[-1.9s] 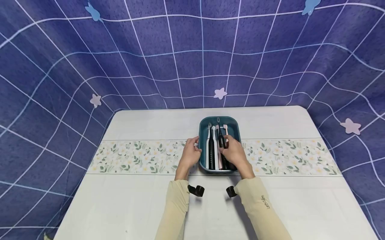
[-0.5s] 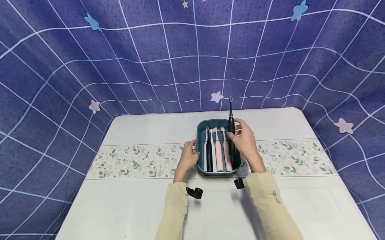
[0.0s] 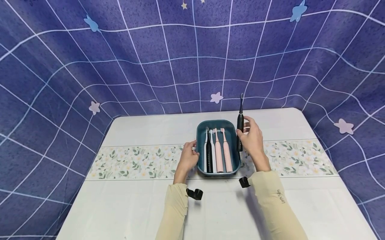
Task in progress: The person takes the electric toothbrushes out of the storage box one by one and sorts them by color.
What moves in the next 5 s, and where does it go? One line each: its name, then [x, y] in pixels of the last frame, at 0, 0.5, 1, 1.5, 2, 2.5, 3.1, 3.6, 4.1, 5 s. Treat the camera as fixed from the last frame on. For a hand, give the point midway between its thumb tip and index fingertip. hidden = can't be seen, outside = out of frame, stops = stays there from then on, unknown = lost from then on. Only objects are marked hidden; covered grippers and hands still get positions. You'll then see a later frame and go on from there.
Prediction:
black electric toothbrush: [240, 125] [248, 123] stops
right hand: [237, 122] [246, 121] [248, 120] [249, 119] [248, 119] [248, 121] [248, 124] [248, 124] [251, 125] [247, 127]

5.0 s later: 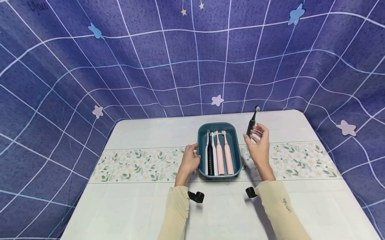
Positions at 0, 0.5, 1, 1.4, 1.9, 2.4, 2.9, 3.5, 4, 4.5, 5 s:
black electric toothbrush: [210, 154] [210, 154] [210, 154] [210, 154] [210, 154] [209, 154] [206, 154] [206, 153] [207, 152] [209, 148] [214, 144]
right hand: [248, 129] [232, 133] [223, 137] [217, 142] [212, 145] [207, 148] [203, 150] [201, 150] [202, 148] [206, 143] [210, 140]

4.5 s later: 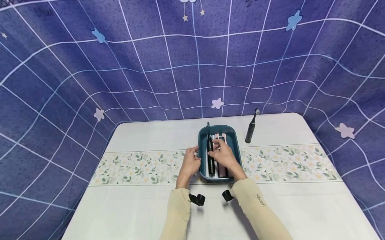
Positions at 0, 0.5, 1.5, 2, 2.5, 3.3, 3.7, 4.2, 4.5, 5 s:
black electric toothbrush: [210, 150] [215, 146] [229, 139] [236, 136] [245, 133] [258, 134] [261, 132] [262, 130] stops
right hand: [206, 146] [211, 142] [225, 137] [233, 135] [243, 132] [256, 133] [259, 132] [261, 130] stops

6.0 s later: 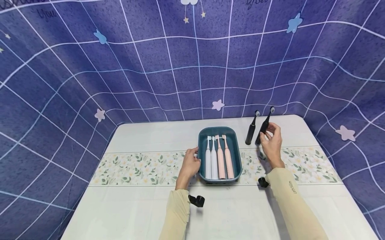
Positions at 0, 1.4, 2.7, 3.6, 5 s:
right hand: [262, 129] [260, 130] [267, 136] [228, 143] [205, 153]

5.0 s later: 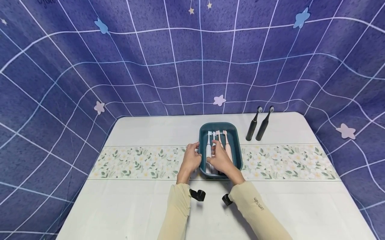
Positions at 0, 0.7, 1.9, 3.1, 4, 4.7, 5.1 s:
white electric toothbrush: [209, 153] [208, 153] [207, 152] [208, 146] [216, 139] [227, 134] [233, 133]
right hand: [206, 149] [203, 148] [203, 148] [204, 142] [212, 136] [223, 132] [230, 131]

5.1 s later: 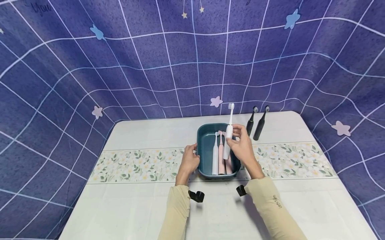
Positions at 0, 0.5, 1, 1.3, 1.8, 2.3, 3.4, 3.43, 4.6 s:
white electric toothbrush: [229, 133] [237, 132] [246, 131] [250, 131] [252, 134] [252, 136] stops
right hand: [226, 132] [235, 130] [244, 129] [248, 130] [251, 133] [251, 135] [249, 138] stops

